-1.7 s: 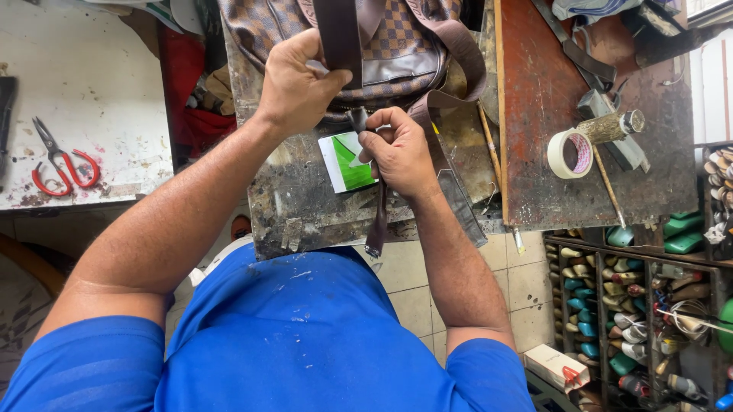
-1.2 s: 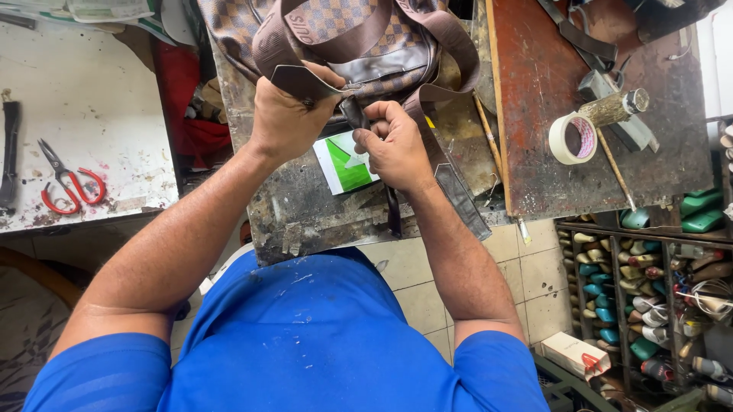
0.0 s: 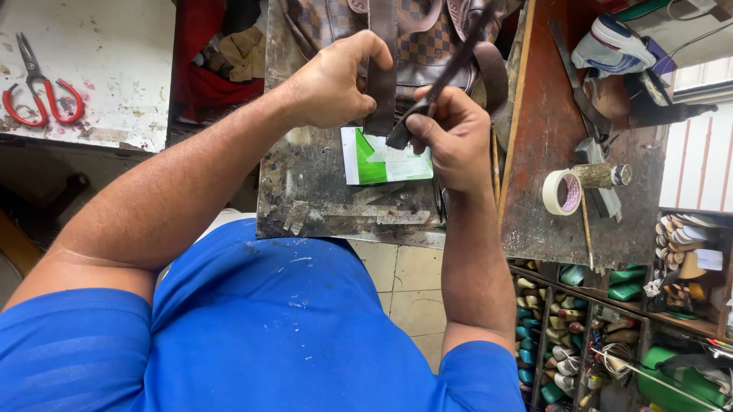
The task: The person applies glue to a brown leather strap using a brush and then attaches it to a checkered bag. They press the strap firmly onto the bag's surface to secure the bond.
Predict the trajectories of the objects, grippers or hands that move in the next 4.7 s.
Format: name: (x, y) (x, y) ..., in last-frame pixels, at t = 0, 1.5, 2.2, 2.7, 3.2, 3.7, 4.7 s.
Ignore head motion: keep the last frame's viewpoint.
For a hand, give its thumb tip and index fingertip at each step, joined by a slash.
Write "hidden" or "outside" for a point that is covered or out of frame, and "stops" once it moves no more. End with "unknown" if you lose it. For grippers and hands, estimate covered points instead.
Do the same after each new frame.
brown leather strap with narrow tail: (381, 97) (384, 96) (388, 86) (393, 82) (425, 99) (369, 112) hidden
wooden glue brush: (586, 227) (586, 227) (586, 227) (586, 227) (586, 227) (600, 214) (664, 157)
crusty glue bottle: (599, 175) (599, 175) (599, 175) (599, 175) (599, 175) (599, 175) (627, 167)
left hand: (365, 105)/(385, 71) (370, 114)/(396, 76) (371, 117)/(396, 58) (369, 117)/(382, 57) (359, 119)/(365, 71) (311, 135)/(312, 120) (380, 198)/(367, 181)
right hand: (407, 118)/(416, 100) (385, 104)/(398, 82) (381, 127)/(402, 88) (381, 125)/(410, 103) (396, 144)/(429, 111) (597, 232)/(609, 215) (643, 161)/(650, 179)

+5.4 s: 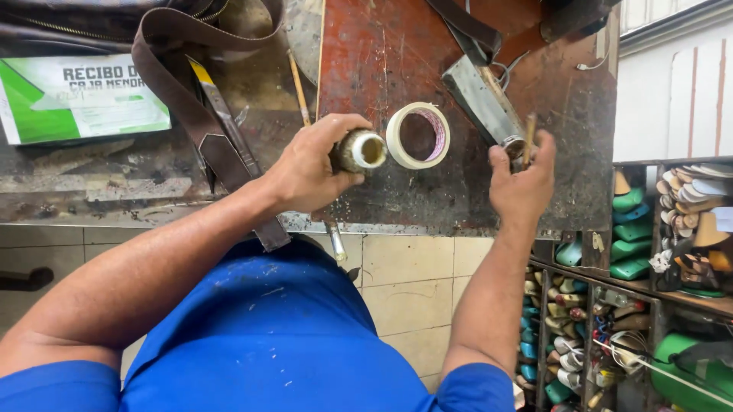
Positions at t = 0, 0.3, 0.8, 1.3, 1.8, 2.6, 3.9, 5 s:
wooden glue brush: (529, 140) (572, 166) (466, 158) (481, 130) (282, 166) outside outside outside
crusty glue bottle: (357, 151) (360, 139) (363, 139) (364, 139) (343, 146) stops
small metal bottle cap: (514, 150) (456, 173) stops
left hand: (361, 178)/(371, 122) (365, 171)/(366, 110) (364, 171)/(363, 112) (360, 173)/(354, 103) (259, 183)/(268, 148) outside outside outside
right hand: (496, 148)/(542, 133) (561, 153)/(537, 154) (453, 143)/(428, 148) (449, 117)/(466, 115) (546, 208)/(534, 186) outside outside outside

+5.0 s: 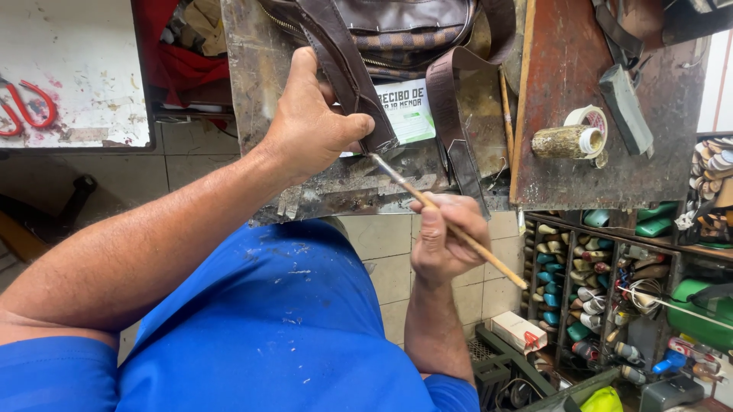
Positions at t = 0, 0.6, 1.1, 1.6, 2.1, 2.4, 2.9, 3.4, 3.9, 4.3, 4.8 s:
brown leather strap with narrow tail: (357, 97) (353, 98) (353, 99) (313, 87) (321, 88) (326, 88) (335, 88) (345, 69) (387, 66) (417, 57) (382, 105)
wooden glue brush: (449, 222) (466, 219) (433, 234) (610, 221) (601, 177) (598, 189) stops
small metal bottle cap: (600, 159) (600, 159) (600, 159) (600, 159) (601, 160) (628, 151) (596, 146) stops
left hand: (366, 122)/(343, 74) (358, 122)/(336, 76) (358, 123)/(336, 78) (324, 106)/(328, 80) unknown
right hand: (431, 209)/(443, 211) (441, 200)/(451, 205) (409, 220)/(416, 230) (597, 217)/(612, 209) (603, 169)/(613, 152) (629, 161)/(644, 151) (593, 160)/(610, 146) (613, 176)/(651, 151) (394, 203)/(419, 127) (435, 99)/(430, 88) (394, 84)/(402, 74)

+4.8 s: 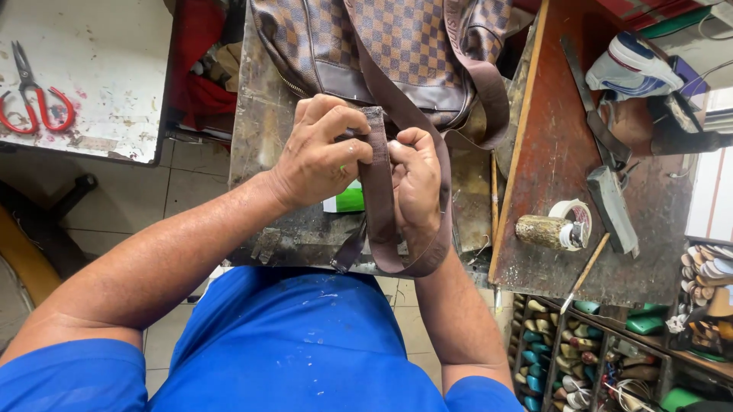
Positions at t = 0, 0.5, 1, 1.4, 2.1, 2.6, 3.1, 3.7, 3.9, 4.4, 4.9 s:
brown checkered bag: (384, 51) (384, 51) (381, 60) (384, 63) (386, 57) (382, 69) (392, 66) (407, 81) (414, 84) (402, 82) (401, 76)
brown leather strap with narrow tail: (378, 160) (369, 153) (371, 148) (365, 143) (365, 146) (366, 138) (365, 137) (363, 144) (364, 143) (377, 94) (363, 93)
left hand: (349, 145)/(367, 158) (319, 107)/(338, 96) (322, 79)/(340, 61) (319, 89)/(338, 69) (328, 78)/(332, 78) (326, 61)/(331, 67) (320, 107)/(350, 96) (355, 108)/(346, 108) (349, 118)/(351, 114) (387, 120)/(351, 119) (371, 91)/(332, 89)
right hand: (394, 144)/(403, 136) (376, 133)/(395, 135) (375, 126)/(394, 130) (370, 117)/(388, 119) (370, 118)/(390, 120) (371, 122)/(393, 125) (369, 121)/(391, 124) (383, 156)/(393, 137) (388, 211)/(392, 179) (468, 50)/(461, 58) (354, 193)/(375, 166)

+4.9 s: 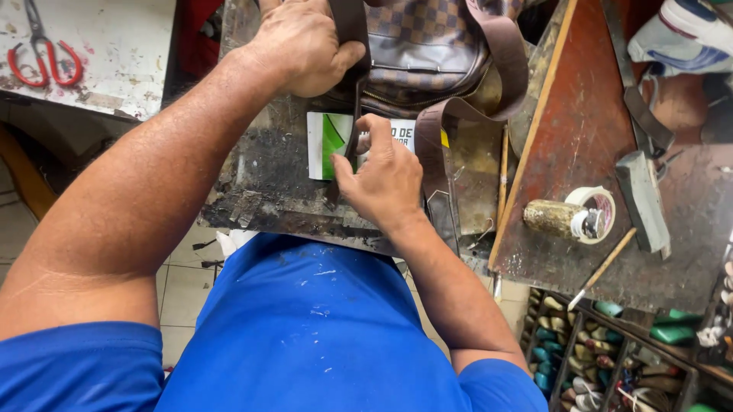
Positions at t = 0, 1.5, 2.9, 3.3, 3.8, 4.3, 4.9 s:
brown checkered bag: (412, 40) (406, 30) (411, 29) (402, 25) (402, 23) (404, 25) (405, 35)
brown leather strap with narrow tail: (353, 46) (348, 42) (359, 44) (355, 40) (353, 36) (358, 38) (359, 30)
left hand: (364, 46)/(325, 44) (359, 44)/(336, 34) (362, 39)/(331, 43) (362, 39)/(333, 39) (361, 39)/(334, 39) (369, 49)/(334, 40) (359, 35)/(325, 41)
right hand: (337, 158)/(362, 130) (381, 123)/(388, 136) (399, 132)/(389, 136) (410, 113)/(423, 104) (423, 102)/(421, 91) (409, 119)/(408, 117) (417, 101)/(420, 89)

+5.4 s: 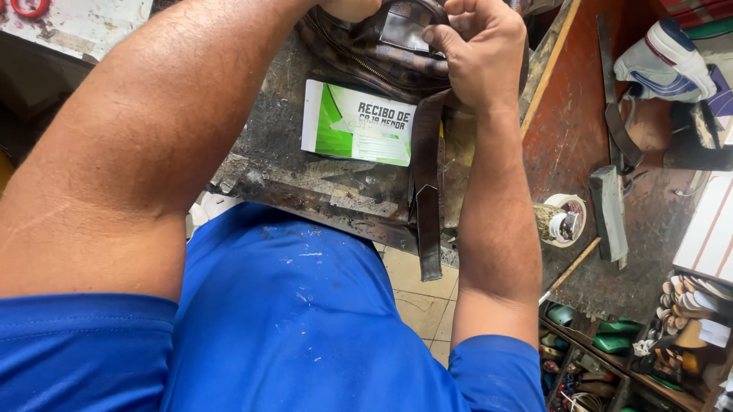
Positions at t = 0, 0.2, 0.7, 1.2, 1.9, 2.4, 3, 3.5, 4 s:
brown leather strap with narrow tail: (418, 9) (414, 8) (369, 32) (368, 31) (371, 27) stops
right hand: (421, 24)/(443, 16) (423, 30)/(442, 15) (419, 97)/(447, 71) (410, 103)/(456, 84) (443, 87)/(457, 88) (427, 92)/(443, 87) (419, 99)/(426, 92) stops

